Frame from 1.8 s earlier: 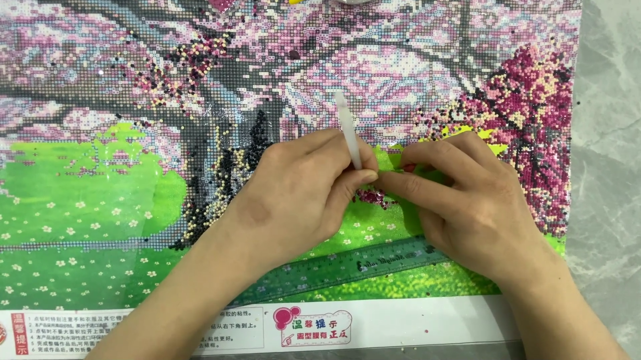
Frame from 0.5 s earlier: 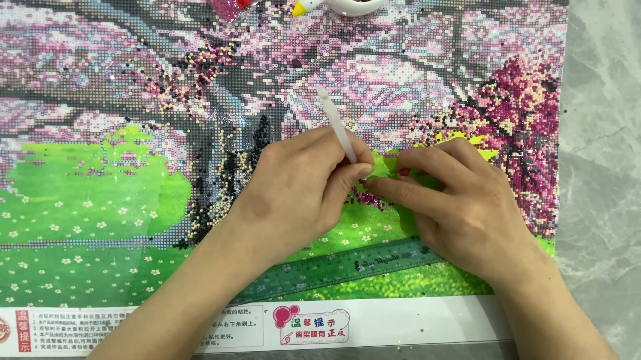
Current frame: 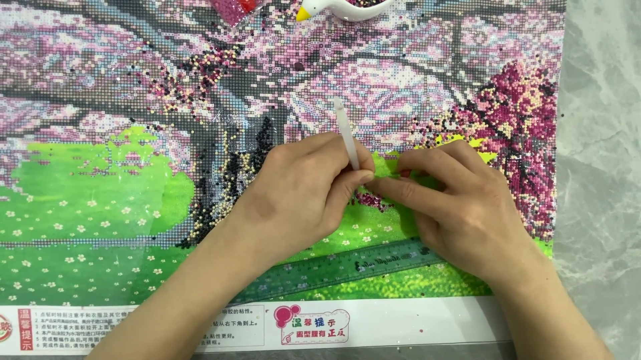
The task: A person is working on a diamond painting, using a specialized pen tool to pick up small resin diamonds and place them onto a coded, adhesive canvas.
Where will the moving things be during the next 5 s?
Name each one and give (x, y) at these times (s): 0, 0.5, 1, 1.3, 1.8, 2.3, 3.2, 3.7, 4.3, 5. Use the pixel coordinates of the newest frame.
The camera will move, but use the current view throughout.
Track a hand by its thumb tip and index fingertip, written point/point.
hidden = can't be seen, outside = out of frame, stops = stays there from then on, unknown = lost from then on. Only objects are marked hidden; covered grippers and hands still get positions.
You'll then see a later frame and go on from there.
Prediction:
white diamond painting pen: (348, 136) (310, 147) (322, 208) (310, 210) (323, 209) (320, 209) (333, 204) (426, 274) (425, 280) (423, 248)
small red wax piece: (405, 174) (414, 189) (417, 225) (420, 233) (414, 229) (420, 232) (441, 192) (485, 141) (481, 149) hidden
left hand: (367, 172)/(366, 172) (377, 182)/(384, 185) (401, 237)/(409, 227) (391, 232)/(400, 225) (403, 238)/(412, 236) (401, 239)/(411, 226) (410, 254)/(409, 252) (424, 291)/(433, 280) (424, 295)/(432, 286) (446, 297)/(440, 270)
right hand: (401, 178)/(373, 181) (417, 201)/(424, 164) (423, 234)/(429, 172) (426, 239)/(429, 178) (421, 235)/(423, 181) (426, 237)/(425, 174) (450, 196)/(461, 133) (487, 154)/(513, 105) (473, 160)/(504, 112) (496, 144)/(496, 114)

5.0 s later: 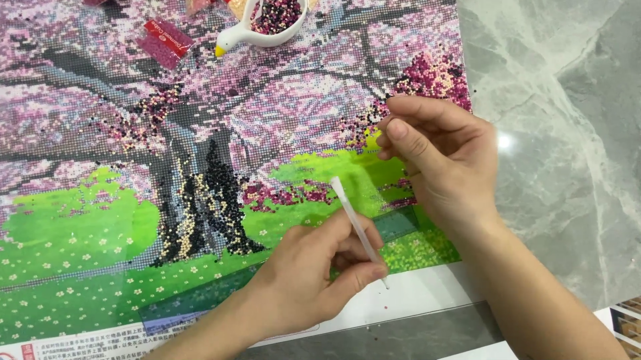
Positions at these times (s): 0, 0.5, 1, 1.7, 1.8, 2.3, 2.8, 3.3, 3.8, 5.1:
white diamond painting pen: (359, 229) (322, 212) (258, 152) (267, 157) (267, 157) (263, 158) (261, 159) (267, 164) (241, 153) (201, 237)
left hand: (383, 269)/(375, 247) (347, 246)/(341, 223) (299, 174)/(282, 159) (307, 176)/(289, 164) (307, 176)/(291, 164) (304, 175)/(288, 164) (304, 174)/(288, 168) (306, 175)/(290, 169) (292, 165)/(273, 161) (256, 218)/(267, 216)
right hand: (395, 128)/(394, 103) (386, 152)/(393, 147) (380, 165)/(393, 154) (375, 165)/(388, 155) (375, 165)/(387, 157) (374, 163)/(385, 155) (373, 163)/(385, 156) (364, 167)/(378, 156) (317, 207)/(326, 200) (388, 159)/(357, 170)

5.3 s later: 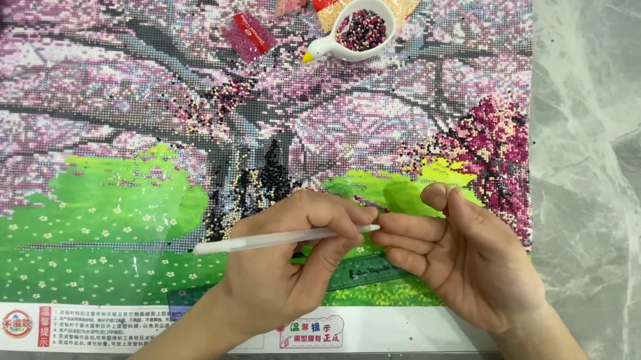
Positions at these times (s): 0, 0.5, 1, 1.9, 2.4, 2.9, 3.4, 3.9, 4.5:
white diamond painting pen: (286, 238) (277, 221) (299, 179) (318, 187) (319, 187) (315, 183) (321, 186) (330, 194) (302, 165)
left hand: (347, 233)/(354, 233) (348, 232)/(347, 222) (341, 206)/(330, 198) (345, 213)/(339, 202) (345, 213)/(340, 202) (344, 211)/(337, 200) (347, 217)/(340, 203) (351, 223)/(346, 212) (355, 196)/(343, 186)
right hand: (455, 195)/(423, 199) (455, 196)/(424, 201) (374, 247)/(383, 237) (361, 258)/(370, 249) (361, 258)/(370, 250) (361, 258)/(370, 250) (361, 258)/(370, 250) (363, 257)/(369, 248) (373, 247)/(384, 239)

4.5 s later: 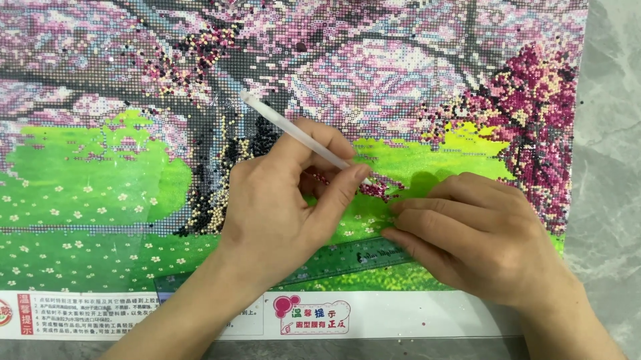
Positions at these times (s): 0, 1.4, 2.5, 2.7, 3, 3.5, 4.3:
white diamond painting pen: (298, 133) (287, 128) (318, 143) (328, 150) (310, 147) (272, 152) (301, 206)
left hand: (364, 171)/(349, 159) (347, 161)/(333, 152) (357, 174)/(348, 163) (359, 173)/(353, 167) (360, 172)/(352, 174) (351, 167)/(337, 167) (375, 227)/(366, 214)
right hand: (383, 230)/(397, 221) (378, 237)/(390, 225) (377, 256)/(393, 243) (378, 258)/(396, 246) (381, 259)/(398, 247) (425, 226)/(431, 229) (467, 183)/(445, 198)

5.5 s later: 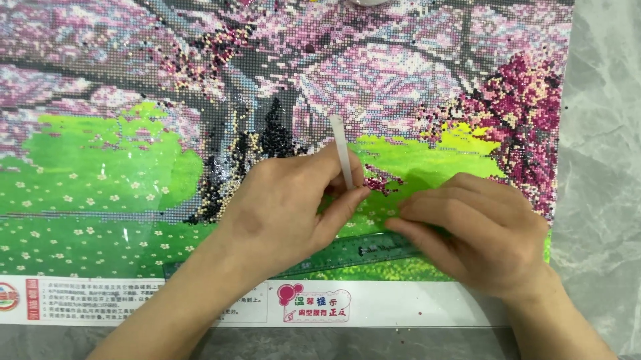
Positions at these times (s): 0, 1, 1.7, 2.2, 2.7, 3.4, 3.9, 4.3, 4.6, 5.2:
white diamond painting pen: (343, 152) (346, 156) (236, 121) (223, 113) (239, 120) (245, 120) (247, 122) (243, 120) (246, 122) (263, 198)
left hand: (361, 194)/(354, 179) (362, 195)/(349, 185) (289, 160)/(277, 154) (284, 150)/(269, 146) (288, 155)/(274, 149) (291, 157)/(280, 149) (294, 159)/(280, 151) (289, 157)/(278, 151) (291, 157)/(280, 151) (343, 236)/(339, 220)
right hand: (385, 221)/(403, 213) (430, 177)/(442, 171) (446, 175)/(446, 180) (445, 212)/(449, 207) (484, 218)/(459, 216) (465, 221)/(448, 222) (459, 211)/(442, 215) (452, 212)/(440, 220) (450, 215)/(440, 223) (414, 240)/(420, 223)

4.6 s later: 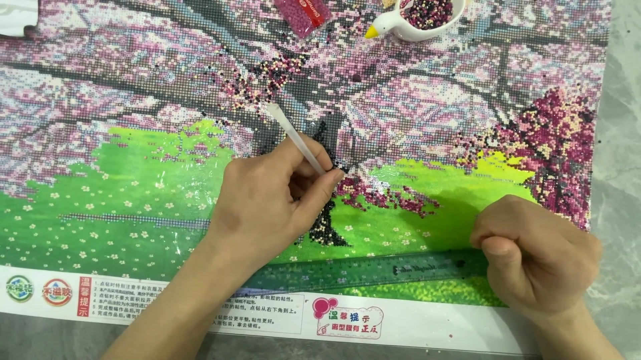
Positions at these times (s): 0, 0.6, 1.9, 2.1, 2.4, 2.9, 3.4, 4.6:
white diamond painting pen: (298, 142) (327, 216) (356, 271) (354, 275) (359, 278) (323, 226) (319, 183) (362, 228)
small red wax piece: hidden (453, 252) (438, 270) (439, 273) (436, 275) hidden hidden hidden
left hand: (338, 176)/(327, 170) (401, 256)/(396, 240) (416, 283)/(420, 289) (420, 285)/(426, 287) (423, 281)/(429, 283) (383, 227)/(389, 224) (369, 204)/(363, 187) (381, 243)/(382, 236)
right hand: (497, 241)/(480, 247) (455, 262)/(461, 246) (437, 283)/(444, 256) (437, 287)/(447, 255) (431, 288)/(444, 255) (518, 178)/(523, 156) (545, 200)/(536, 194) (420, 287)/(418, 270)

